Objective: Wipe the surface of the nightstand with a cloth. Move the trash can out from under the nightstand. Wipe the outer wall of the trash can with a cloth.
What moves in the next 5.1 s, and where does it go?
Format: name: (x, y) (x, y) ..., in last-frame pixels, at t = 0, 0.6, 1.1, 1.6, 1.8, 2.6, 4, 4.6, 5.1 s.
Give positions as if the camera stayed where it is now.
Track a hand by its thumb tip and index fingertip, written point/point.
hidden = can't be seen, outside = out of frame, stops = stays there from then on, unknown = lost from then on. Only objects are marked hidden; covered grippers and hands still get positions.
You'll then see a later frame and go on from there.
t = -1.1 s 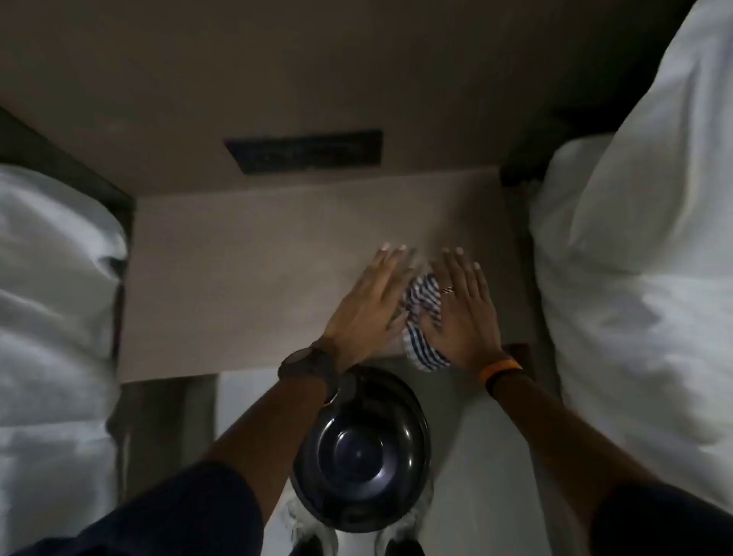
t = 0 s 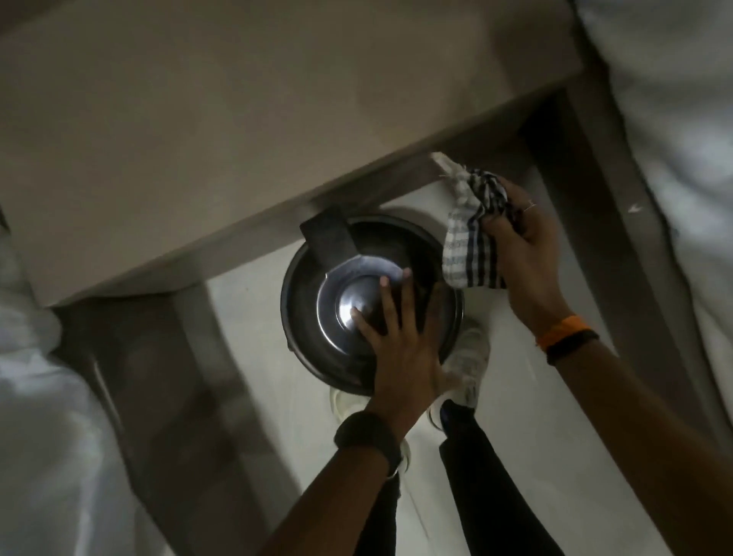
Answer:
black and white checked cloth: (474, 229) (423, 319) (352, 275) (341, 286) (334, 305) (305, 281) (339, 287) (395, 277) (387, 298)
dark pedal trash can with black lid: (369, 303) (320, 308) (308, 303) (301, 324) (301, 334) (319, 349) (306, 315) (342, 296) (350, 318)
left hand: (460, 366)/(436, 286) (368, 374)/(308, 291) (341, 367)/(269, 297) (320, 373)/(264, 326) (328, 399)/(257, 331) (347, 447)/(306, 364) (320, 358)/(244, 288) (380, 337)/(312, 256) (353, 351)/(277, 292)
right hand: (486, 226)/(481, 192) (418, 312)/(412, 286) (355, 287)/(350, 264) (342, 299)/(330, 280) (345, 288)/(331, 274) (317, 301)/(309, 293) (340, 298)/(330, 279) (391, 281)/(387, 258) (395, 311)/(385, 286)

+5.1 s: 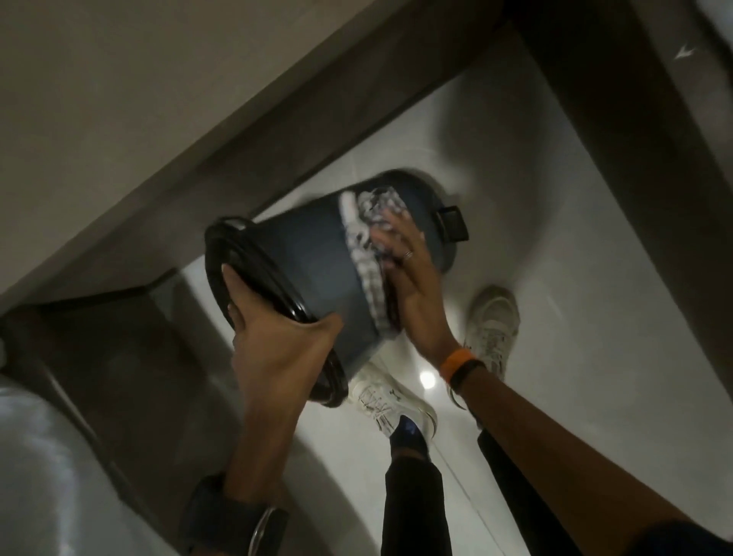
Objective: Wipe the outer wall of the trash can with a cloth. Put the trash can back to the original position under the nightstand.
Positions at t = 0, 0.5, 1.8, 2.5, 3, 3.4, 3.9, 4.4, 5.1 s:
black and white checked cloth: (372, 246) (334, 202) (446, 211) (375, 229) (380, 226) (433, 220) (442, 212) (414, 140) outside
dark pedal trash can with black lid: (326, 275) (322, 246) (351, 244) (354, 232) (348, 250) (364, 236) (356, 235) (367, 235) (340, 230)
left hand: (334, 315)/(228, 258) (353, 249)/(257, 183) (368, 246)/(276, 169) (376, 312)/(297, 205) (358, 218)/(275, 158) (418, 307)/(337, 187) (379, 294)/(274, 201) (447, 315)/(417, 230) (309, 92)/(232, 22)
right hand: (384, 260)/(366, 231) (346, 215)/(326, 188) (449, 211)/(447, 188) (383, 271)/(374, 232) (380, 279)/(368, 236) (424, 248)/(438, 204) (428, 237)/(439, 204) (455, 233)/(449, 228) outside

